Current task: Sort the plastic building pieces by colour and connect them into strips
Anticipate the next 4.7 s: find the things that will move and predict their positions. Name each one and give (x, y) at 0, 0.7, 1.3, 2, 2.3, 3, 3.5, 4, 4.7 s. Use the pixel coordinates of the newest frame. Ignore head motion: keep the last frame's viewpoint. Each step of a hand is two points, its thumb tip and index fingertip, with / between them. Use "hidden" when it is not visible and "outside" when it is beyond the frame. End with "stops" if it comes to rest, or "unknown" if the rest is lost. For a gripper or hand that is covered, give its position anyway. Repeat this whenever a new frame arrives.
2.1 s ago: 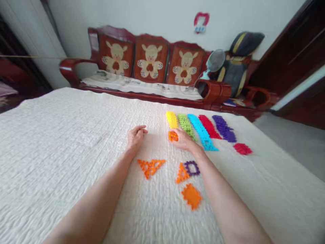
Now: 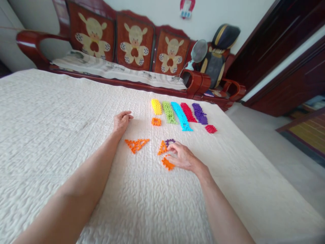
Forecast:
solid orange square piece: (168, 163) (159, 132) (160, 134) (157, 121) stops
orange triangle piece: (142, 144) (142, 144) (142, 144) (142, 144) (142, 144) (138, 145) (146, 139) (146, 137) (148, 135)
right hand: (168, 157)/(168, 152) (161, 130)/(156, 126) (160, 139)/(158, 133) (157, 123)/(155, 118) (150, 134)/(146, 129) (142, 145)/(139, 143) (150, 139)/(147, 137) (151, 138)/(148, 138) (154, 135)/(151, 135)

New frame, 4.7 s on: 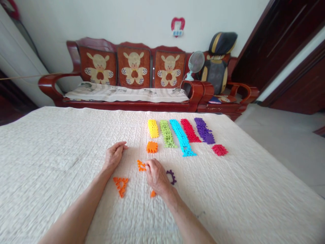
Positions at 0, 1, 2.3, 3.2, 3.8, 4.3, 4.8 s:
orange triangle piece: (142, 166) (145, 165) (147, 165) (145, 165) (146, 163) (152, 145) (152, 147)
right hand: (147, 166)/(144, 167) (146, 170)/(144, 169) (150, 169)/(146, 157) (150, 167)/(146, 164) (151, 165)/(146, 160) (156, 146)/(152, 143) (159, 164)/(155, 159)

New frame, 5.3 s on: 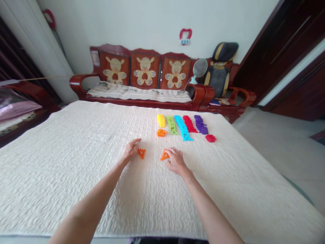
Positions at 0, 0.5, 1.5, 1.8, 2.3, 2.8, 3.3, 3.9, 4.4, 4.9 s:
orange triangle piece: (142, 153) (147, 150) (158, 143) (158, 143) (158, 143) (158, 142) (158, 143) (157, 140) (162, 141) (159, 145)
orange triangle piece: (165, 156) (162, 153) (163, 142) (169, 140) (170, 141) (166, 133) (161, 131) stops
left hand: (137, 145)/(141, 141) (145, 150)/(149, 149) (152, 144)/(157, 141) (151, 144)/(157, 141) (151, 143)/(156, 141) (149, 142)/(154, 139) stops
right hand: (169, 161)/(164, 153) (165, 155)/(161, 152) (165, 145)/(162, 139) (172, 143)/(168, 138) (172, 143)/(171, 139) (169, 137)/(167, 134) (166, 132)/(165, 128) (162, 142)/(157, 139) (164, 143)/(161, 138) (162, 147)/(157, 141)

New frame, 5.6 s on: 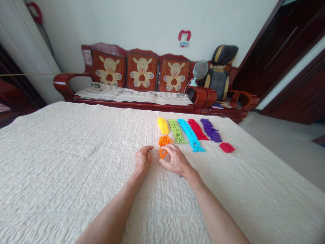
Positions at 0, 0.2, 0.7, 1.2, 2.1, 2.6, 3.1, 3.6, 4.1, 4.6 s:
orange triangle piece: (163, 153) (163, 140) stops
purple square frame piece: (182, 169) (182, 169) (182, 169) (188, 173) (190, 170) (192, 168) (223, 143) (214, 150) (205, 157) (198, 176)
stack of red square pieces: (227, 148) (227, 148) (227, 148) (227, 148) (227, 148) (227, 148) (227, 148) (221, 146) (203, 159) (198, 177)
right hand: (162, 158)/(160, 149) (164, 139)/(167, 134) (170, 142)/(172, 137) (175, 170)/(176, 165) (176, 168)/(176, 166) (178, 167)/(179, 165) (213, 143)/(213, 140) (218, 145)/(221, 144) (201, 161)/(200, 159) (183, 164)/(180, 148)

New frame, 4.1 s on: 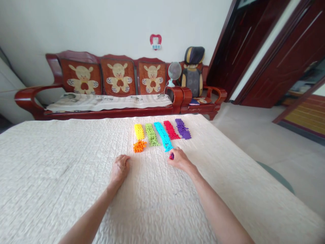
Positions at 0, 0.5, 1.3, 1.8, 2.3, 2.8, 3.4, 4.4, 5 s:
stack of orange pieces: (140, 146) (140, 146) (137, 148) (123, 146) (109, 145) (81, 147) (64, 153) stops
orange triangle piece: (139, 145) (139, 145) (137, 147) (134, 146) (131, 145) (128, 144) stops
purple square frame piece: (172, 156) (166, 173) stops
stack of red square pieces: (172, 158) (166, 175) stops
bunch of yellow pieces: (139, 131) (139, 131) (139, 131) (139, 131) (139, 131) (137, 128) (130, 130) (110, 142) (110, 142)
left hand: (126, 162)/(130, 161) (122, 157)/(126, 154) (123, 145)/(126, 144) (110, 144)/(112, 143) (102, 141)/(106, 140) (62, 151)/(75, 146) (73, 149)/(79, 146) (103, 142)/(102, 141) (142, 127)/(139, 123)
right hand: (171, 159)/(170, 158) (152, 166)/(149, 152) (137, 152)/(134, 145) unknown

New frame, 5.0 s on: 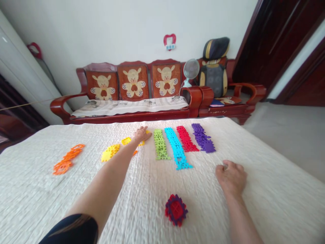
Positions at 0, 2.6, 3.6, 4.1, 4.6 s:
orange triangle piece: (135, 152) (135, 152) (135, 141) (140, 145) hidden
bunch of yellow pieces: (113, 150) (69, 160) (57, 176) stops
left hand: (151, 133)/(148, 129) (98, 150)/(94, 149) (137, 143)/(134, 141) (139, 144)/(136, 145) (53, 156)/(50, 161)

